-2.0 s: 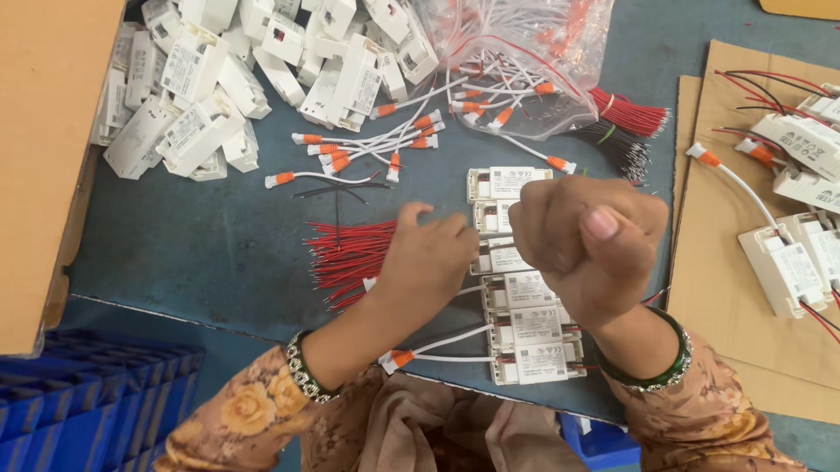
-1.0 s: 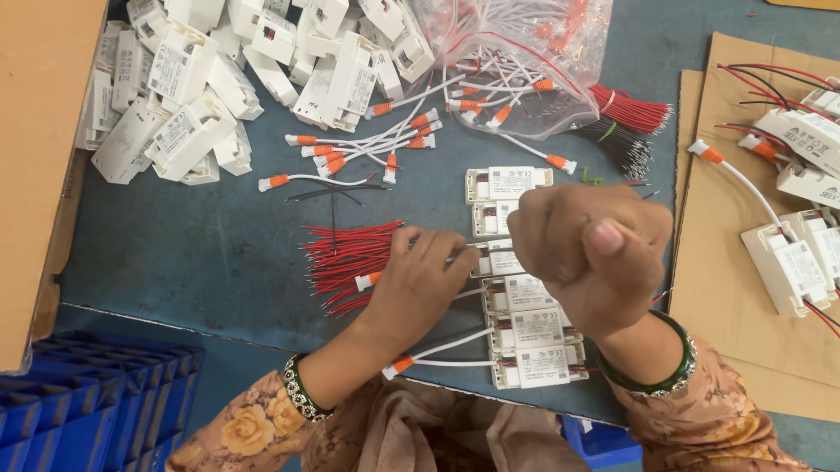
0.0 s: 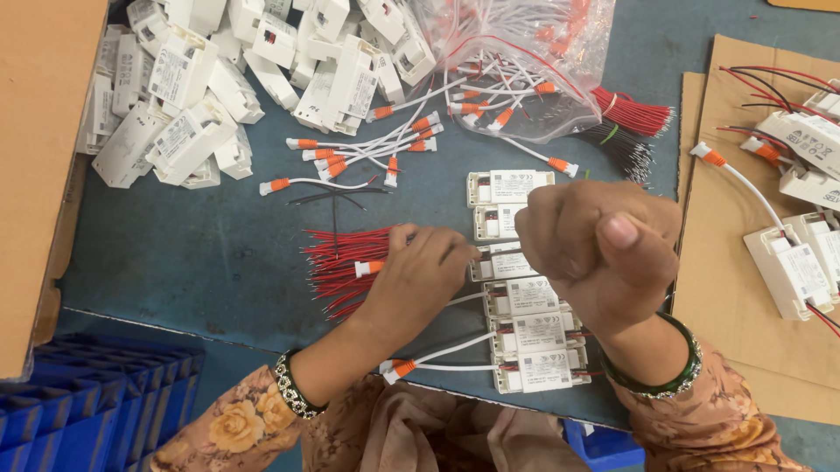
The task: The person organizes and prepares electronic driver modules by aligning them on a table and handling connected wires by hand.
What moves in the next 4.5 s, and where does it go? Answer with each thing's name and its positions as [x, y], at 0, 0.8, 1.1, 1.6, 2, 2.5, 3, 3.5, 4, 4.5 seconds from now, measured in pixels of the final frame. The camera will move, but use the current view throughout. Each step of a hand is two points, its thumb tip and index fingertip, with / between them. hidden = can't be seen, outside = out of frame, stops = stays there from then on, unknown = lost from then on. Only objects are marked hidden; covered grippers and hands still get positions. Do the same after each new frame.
yellow-handled screwdriver: [514, 250] [519, 257] [594, 269] [625, 281] [570, 283] [525, 162] [529, 167] [571, 163] [545, 153] [533, 159]
white cable with orange connector: [314, 181] [314, 181] [314, 181] [314, 181] [299, 176] [400, 181] [409, 175] [406, 194] [419, 189] [417, 194]
left hand: [459, 265]/[471, 252] [462, 270]/[477, 261] [463, 266]/[479, 248] [420, 274]/[419, 248] [362, 174]/[354, 167] [446, 168]/[451, 154] [450, 177]/[454, 169] [455, 197]/[459, 187] [461, 185]/[454, 170] [462, 185]/[450, 170]
right hand: [616, 220]/[592, 276] [626, 229]/[590, 282] [827, 302]/[721, 322] outside/[742, 318] [491, 290]/[517, 283] [470, 169]/[475, 139] [473, 167]/[474, 149] [534, 165]/[520, 162] [481, 174]/[485, 162] [469, 179]/[477, 162]

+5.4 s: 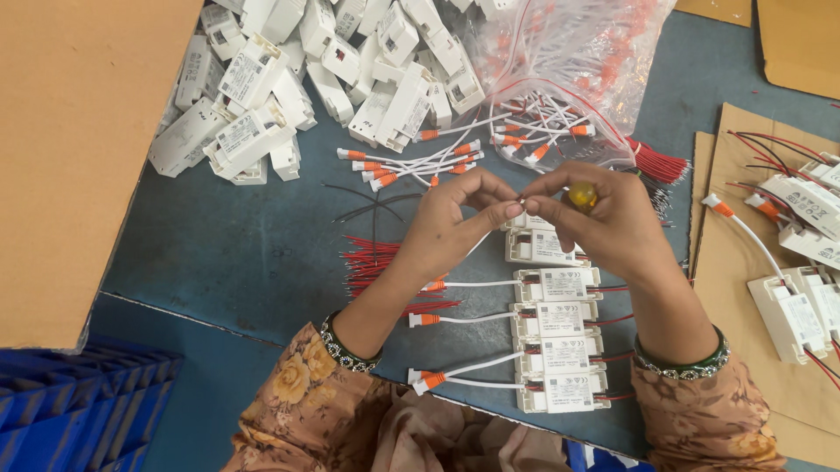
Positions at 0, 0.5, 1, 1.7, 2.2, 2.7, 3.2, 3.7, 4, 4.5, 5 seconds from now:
yellow-handled screwdriver: [581, 195] [582, 196] [573, 194] [618, 181] [648, 239] [633, 243] [619, 247] [599, 246] [588, 246] [609, 242] [601, 237]
white cable with orange connector: [478, 244] [474, 253] [467, 247] [475, 211] [464, 236] [462, 237] [462, 239] [468, 244] stops
left hand: [520, 211]/[513, 205] [516, 212]/[516, 206] [513, 199]/[512, 204] [525, 179]/[510, 177] [520, 247]/[503, 242] [516, 245]/[502, 243] [513, 243]/[501, 246] [519, 242]/[506, 236] [517, 245]/[504, 238] stops
right hand: [531, 204]/[531, 198] [528, 205]/[537, 203] [528, 202]/[540, 198] [576, 183]/[582, 184] outside/[744, 251] [830, 216]/[728, 252] [813, 229]/[704, 268] [744, 241]/[677, 281] [713, 249]/[664, 287] [763, 214]/[686, 260] [754, 213]/[680, 259]

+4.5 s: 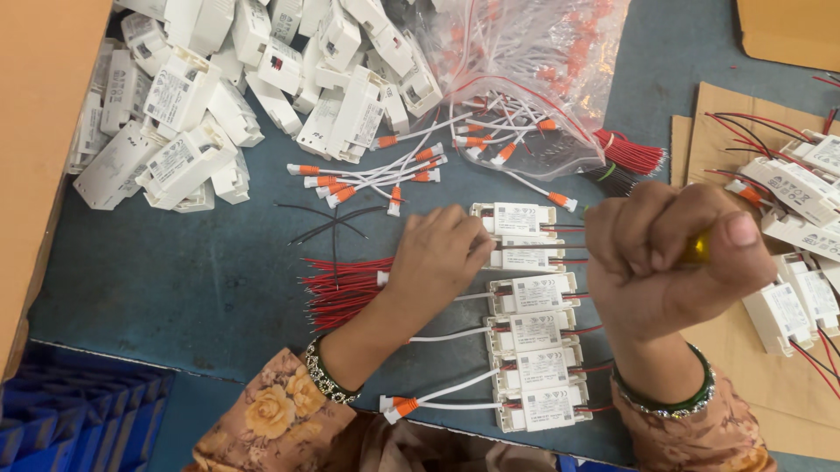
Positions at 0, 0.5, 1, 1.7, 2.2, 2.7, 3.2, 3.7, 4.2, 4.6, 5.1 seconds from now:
yellow-handled screwdriver: [583, 246] [573, 242] [558, 244] [568, 244] [570, 245] [573, 246] [573, 248] [602, 264] [634, 273] [584, 195] [594, 185]
white cable with orange connector: hidden hidden hidden hidden hidden hidden hidden hidden [352, 177] [459, 177] [462, 176]
left hand: [490, 243]/[477, 242] [488, 241]/[478, 240] [489, 244]/[482, 233] [487, 234]/[487, 237] [488, 250]/[480, 242] [486, 239]/[488, 234] [473, 256]/[487, 245] [474, 260]/[487, 235] [388, 177]/[389, 168] [478, 177]/[481, 165] [500, 195]/[501, 179]
right hand: [749, 217]/[666, 262] [739, 218]/[660, 263] [711, 210]/[639, 259] [705, 217]/[633, 266] [700, 218]/[630, 266] [710, 220]/[637, 268] [711, 221]/[637, 268] [815, 279]/[689, 299] [566, 284]/[584, 275] [529, 199]/[538, 178] [529, 182]/[532, 173]

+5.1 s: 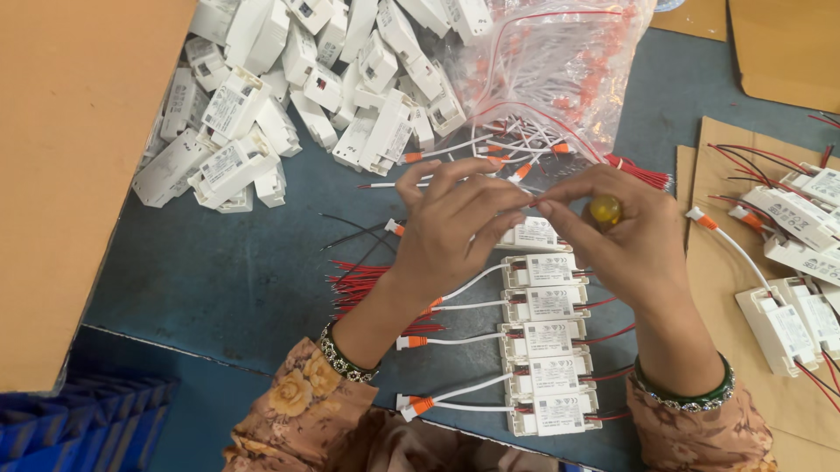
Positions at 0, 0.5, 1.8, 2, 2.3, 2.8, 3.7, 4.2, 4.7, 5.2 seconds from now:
yellow-handled screwdriver: [604, 210] [598, 219] [593, 219] [690, 232] [691, 203] [618, 200] [577, 213] [571, 215] stops
white cable with orange connector: [486, 199] [479, 213] [458, 201] [435, 190] [476, 249] [443, 230] stops
left hand: [520, 216]/[521, 202] [522, 225]/[517, 211] [509, 205]/[502, 200] [502, 188]/[495, 186] [542, 161]/[534, 156] [496, 221]/[485, 223] [492, 215]/[486, 219] stops
right hand: [546, 206]/[549, 198] [539, 220]/[543, 213] [547, 203]/[558, 200] [794, 166]/[731, 197] outside/[795, 197] [784, 133]/[701, 198] [698, 154]/[644, 213] [689, 166]/[637, 223] [691, 163]/[641, 221] [684, 169]/[635, 226]

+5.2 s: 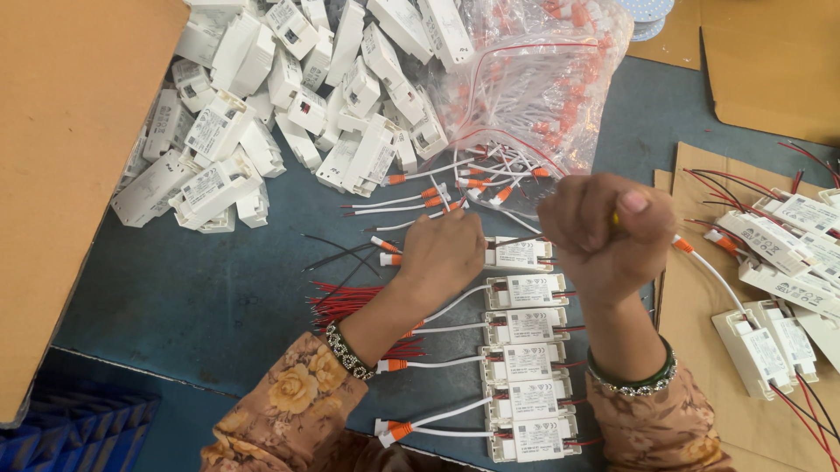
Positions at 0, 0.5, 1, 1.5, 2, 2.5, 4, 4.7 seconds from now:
yellow-handled screwdriver: [541, 236] [557, 232] [548, 235] [545, 237] [544, 236] [542, 237] [571, 218] [574, 221]
left hand: [481, 241]/[474, 241] [482, 242]/[473, 241] [482, 238]/[472, 239] [479, 240]/[469, 238] [481, 242]/[470, 239] [486, 240]/[479, 239] [498, 248]/[493, 241] [497, 246]/[498, 236]
right hand: [639, 196]/[602, 249] [668, 183]/[627, 238] [652, 187]/[614, 243] [650, 193]/[611, 247] [647, 194]/[610, 247] [644, 192]/[610, 245] [683, 159]/[640, 216] [688, 157]/[645, 215]

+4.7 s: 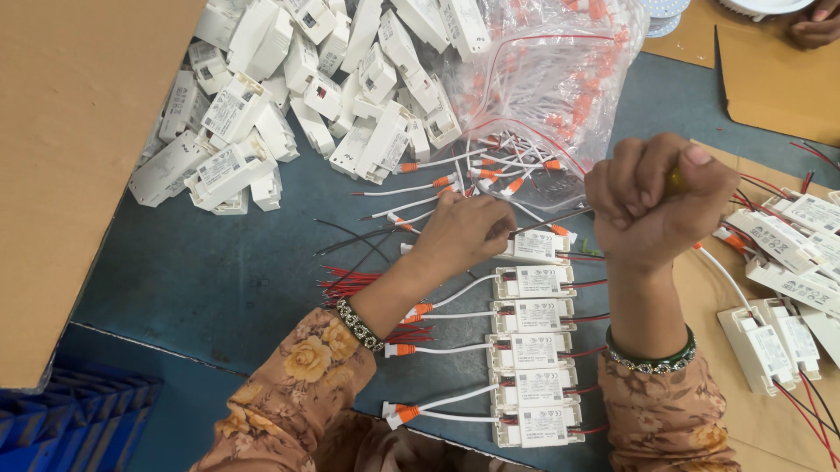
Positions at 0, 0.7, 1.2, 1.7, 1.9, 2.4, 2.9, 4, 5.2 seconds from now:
yellow-handled screwdriver: [585, 211] [573, 216] [570, 219] [569, 220] [569, 220] [570, 220] [567, 219] [573, 220] [563, 223]
left hand: [505, 239]/[506, 229] [504, 242]/[500, 235] [496, 242]/[493, 232] [500, 236]/[491, 234] [501, 238]/[491, 236] [505, 242]/[494, 234] [502, 243]/[497, 227] [499, 240]/[490, 238] [483, 243]/[496, 234]
right hand: [700, 148]/[655, 206] [680, 160]/[634, 214] [666, 163]/[627, 218] [663, 168]/[627, 222] [664, 170]/[627, 223] [670, 172]/[628, 224] [652, 170]/[615, 217] [663, 177]/[622, 223] [653, 179]/[616, 230]

